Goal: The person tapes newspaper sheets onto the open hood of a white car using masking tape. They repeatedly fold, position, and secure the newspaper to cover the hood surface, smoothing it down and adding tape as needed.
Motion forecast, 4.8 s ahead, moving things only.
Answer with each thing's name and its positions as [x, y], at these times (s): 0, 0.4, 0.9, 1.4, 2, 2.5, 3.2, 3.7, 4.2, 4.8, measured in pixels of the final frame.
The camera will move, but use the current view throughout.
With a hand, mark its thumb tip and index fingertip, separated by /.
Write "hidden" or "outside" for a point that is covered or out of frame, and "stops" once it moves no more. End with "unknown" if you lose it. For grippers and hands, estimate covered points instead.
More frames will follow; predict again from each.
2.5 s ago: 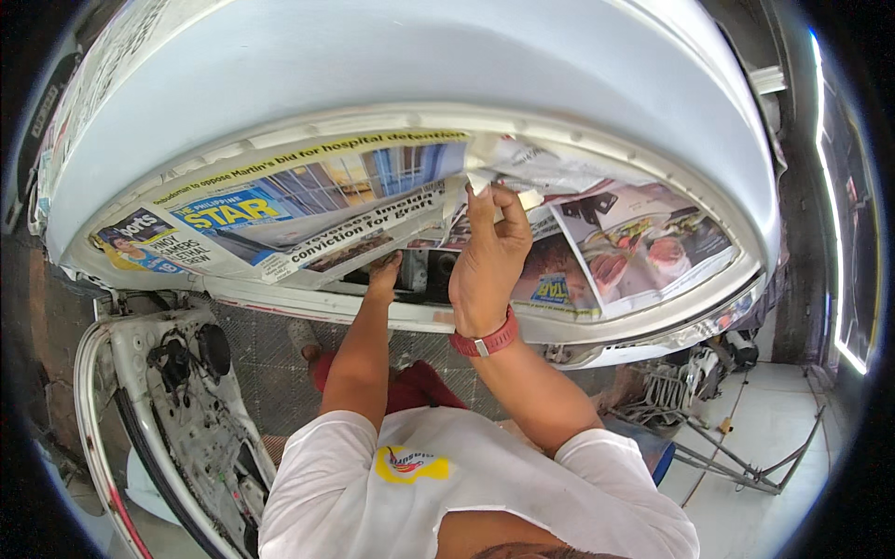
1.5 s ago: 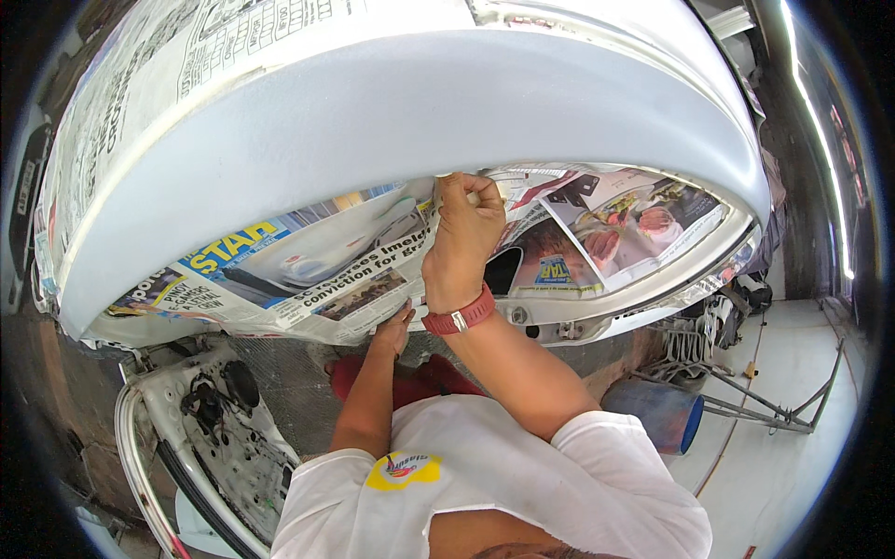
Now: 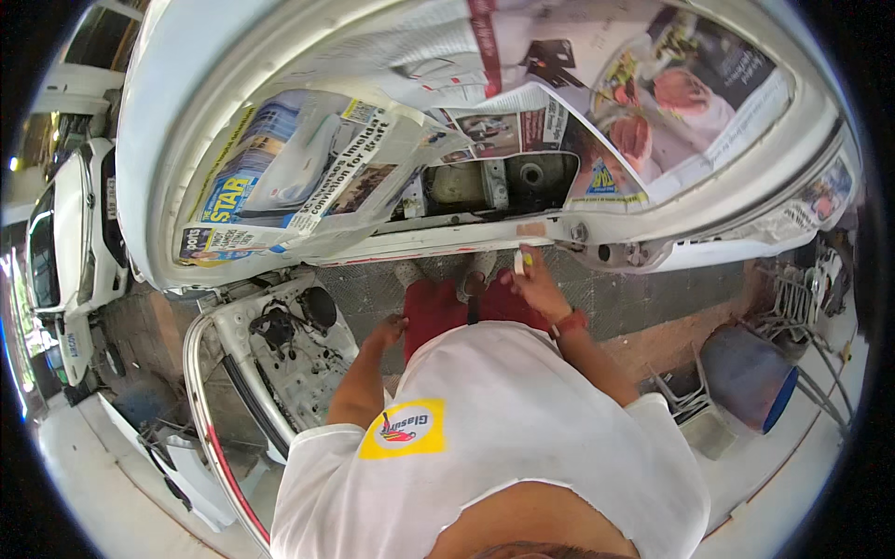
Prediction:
roll of masking tape: [522, 261] [523, 221] [521, 328] [570, 318] [683, 347] hidden hidden hidden hidden hidden
left hand: [413, 315]/[409, 313] [417, 302]/[410, 295] [415, 329]/[411, 321] [498, 309]/[493, 280] unknown
right hand: [518, 279]/[523, 251] [518, 243]/[529, 205] [513, 338]/[525, 308] [558, 332]/[576, 299] [670, 365]/[695, 327] unknown

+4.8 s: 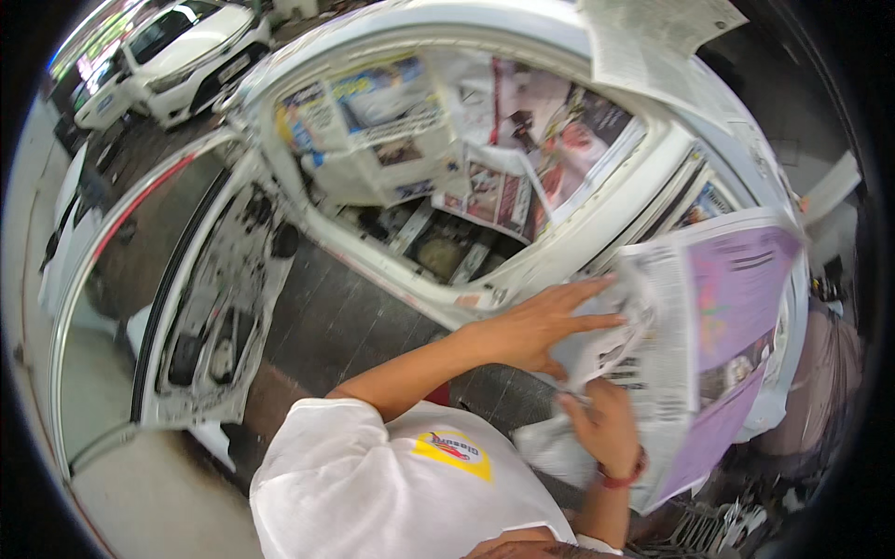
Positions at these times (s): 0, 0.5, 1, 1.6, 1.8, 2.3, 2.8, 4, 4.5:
roll of masking tape: hidden hidden [426, 247] [432, 245] [447, 243] [483, 310] [364, 290] [298, 275] [292, 264]
newspaper sheet with purple page: [692, 349] [461, 379] [362, 300] [337, 266] [318, 252] [333, 274] [306, 295] [285, 275] [259, 281]
left hand: [558, 370]/[617, 318] [399, 368]/[402, 331] [297, 312]/[294, 305] [246, 289]/[246, 278] [221, 258]/[220, 253] [223, 237]/[241, 226] [274, 284]/[285, 283] [283, 261]/[286, 247] [272, 263]/[278, 258]
right hand: [571, 408]/[587, 399] [415, 430]/[406, 427] [400, 294]/[406, 271] [403, 247]/[419, 239] [417, 241]/[432, 239] [460, 298]/[476, 301] [337, 315]/[342, 305] [301, 273]/[314, 278] [276, 259]/[292, 263]

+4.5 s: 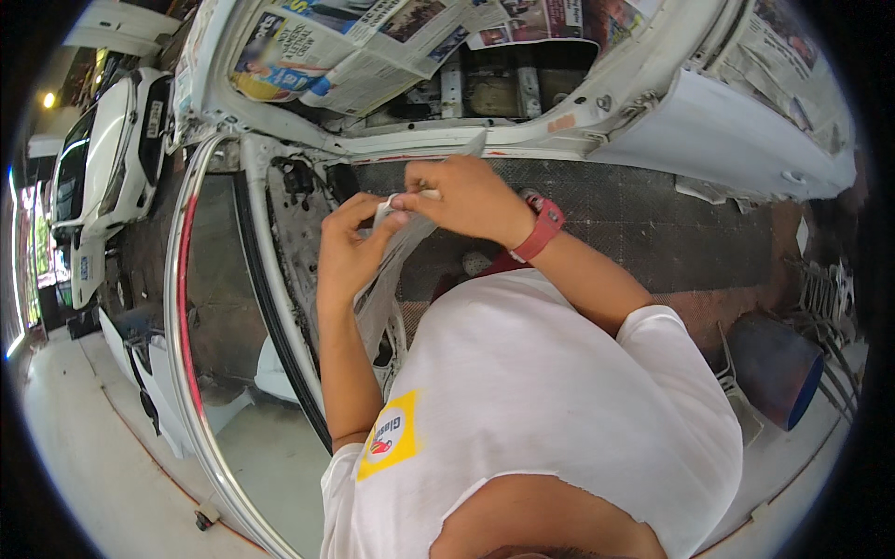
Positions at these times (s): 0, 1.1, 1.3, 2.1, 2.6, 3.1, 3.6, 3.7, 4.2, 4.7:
roll of masking tape: [424, 196] hidden hidden [484, 135] [500, 72] [472, 84] [440, 99] [422, 112] [425, 92] [430, 107]
newspaper sheet with purple page: [399, 245] [341, 255] [334, 264] [439, 189] [444, 180] [439, 192] [422, 208] [415, 226] [418, 200] [433, 191]
left hand: [396, 213]/[397, 202] [238, 277]/[244, 275] [226, 281]/[232, 275] [426, 167]/[429, 139] [405, 202]/[413, 181] [391, 221]/[396, 199] [403, 193]/[371, 170] [421, 187]/[399, 160] [408, 193]/[404, 169] [418, 203]/[417, 182]
right hand: [403, 205]/[420, 196] [431, 146]/[418, 145] [430, 146]/[435, 154] [491, 167]/[467, 125] [490, 107]/[449, 84] [470, 126]/[475, 109] [446, 154]/[443, 145] [427, 164]/[426, 152] [437, 132]/[402, 119] [435, 149]/[437, 135]

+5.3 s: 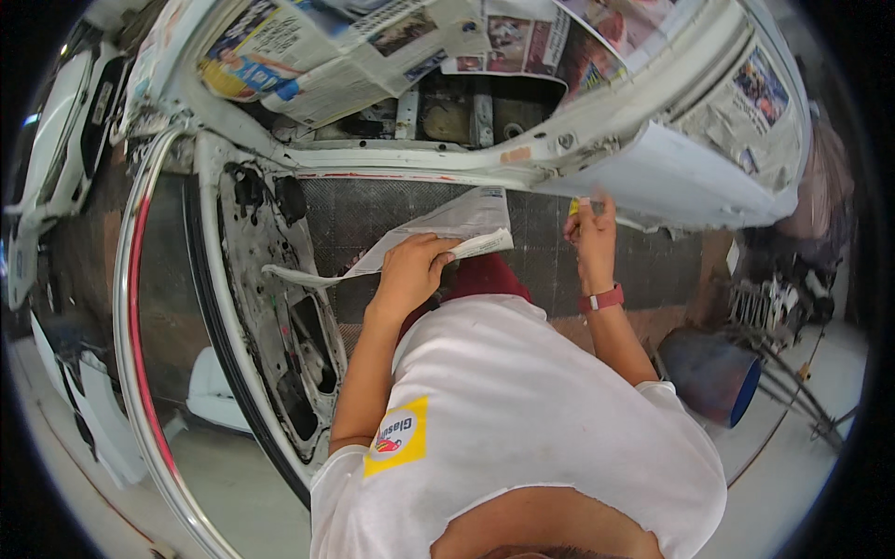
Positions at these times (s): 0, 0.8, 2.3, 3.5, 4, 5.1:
roll of masking tape: [575, 212] [603, 199] hidden hidden hidden hidden
newspaper sheet with purple page: [441, 235] [509, 214] [317, 156] [464, 84] [486, 96] [488, 113]
left hand: [452, 259]/[460, 242] [420, 224]/[422, 214] [442, 217]/[424, 223] [448, 133]/[461, 119] [457, 142]/[470, 133] [469, 146]/[472, 140]
right hand: [568, 199]/[571, 191] [572, 223]/[579, 219] [350, 182]/[345, 176] unknown

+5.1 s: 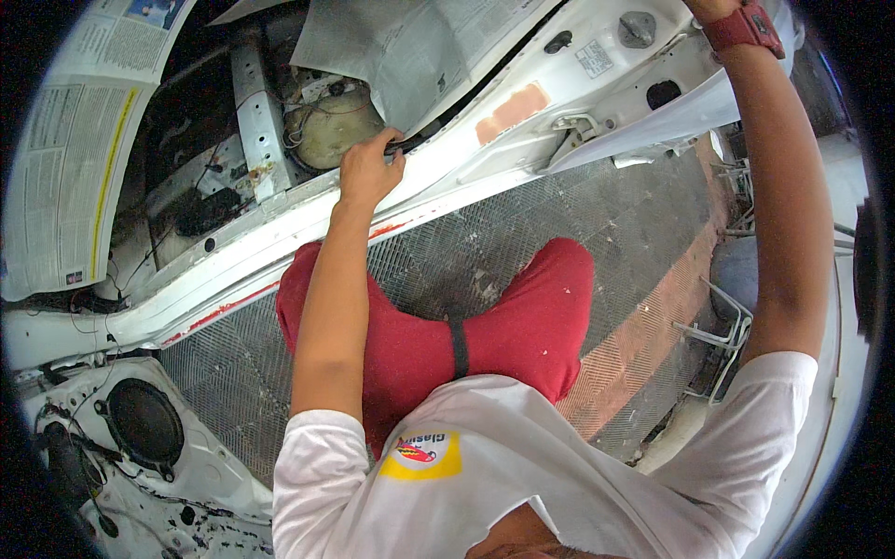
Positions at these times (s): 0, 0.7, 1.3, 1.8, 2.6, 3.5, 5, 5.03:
newspaper sheet with purple page: [413, 49] [411, 50] [420, 58] [413, 64] [419, 65] [421, 63] [457, 40] [459, 41]
left hand: [399, 150]/[399, 139] [407, 145]/[390, 151] [406, 149]/[418, 133] [419, 158]/[433, 121] [447, 152]/[442, 115] [464, 139]/[458, 101] [464, 138]/[454, 93] [464, 138]/[455, 93]

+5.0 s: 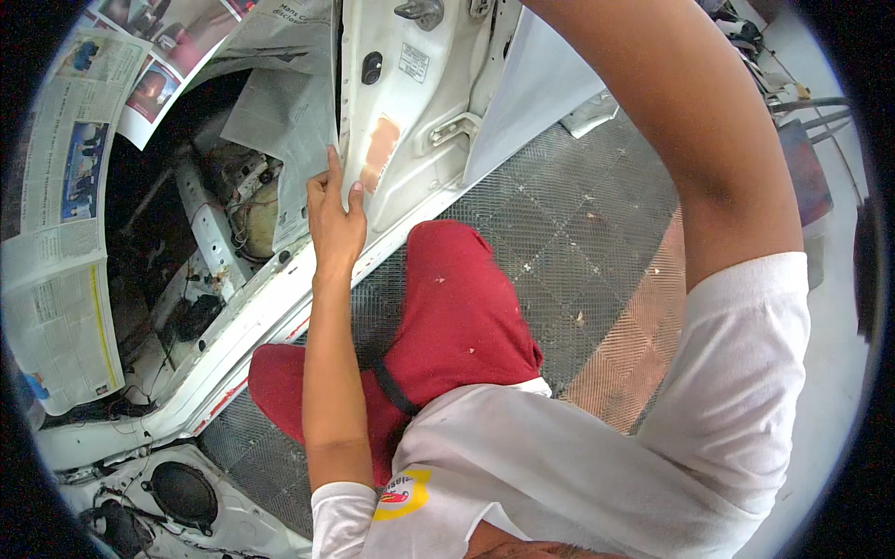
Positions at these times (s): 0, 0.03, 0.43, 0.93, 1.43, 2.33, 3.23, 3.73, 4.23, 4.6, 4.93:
roll of masking tape: hidden hidden hidden hidden hidden [488, 266] [483, 254] outside outside hidden hidden
newspaper sheet with purple page: [287, 119] [288, 119] [290, 128] [288, 132] [273, 137] [270, 96] [293, 94] [159, 162] [179, 123] [152, 153] [179, 156]
left hand: [358, 188]/[333, 152] [358, 189]/[333, 151] [362, 185]/[337, 145] [375, 120]/[345, 89] [378, 18]/outside outside [226, 64]/[217, 56] [246, 98]/[247, 71] [120, 73]/[115, 51] outside [355, 49]/[345, 25]
right hand: outside outside outside outside outside [454, 298]/[451, 289] [453, 289]/[453, 282] [267, 78]/[229, 47] outside outside outside

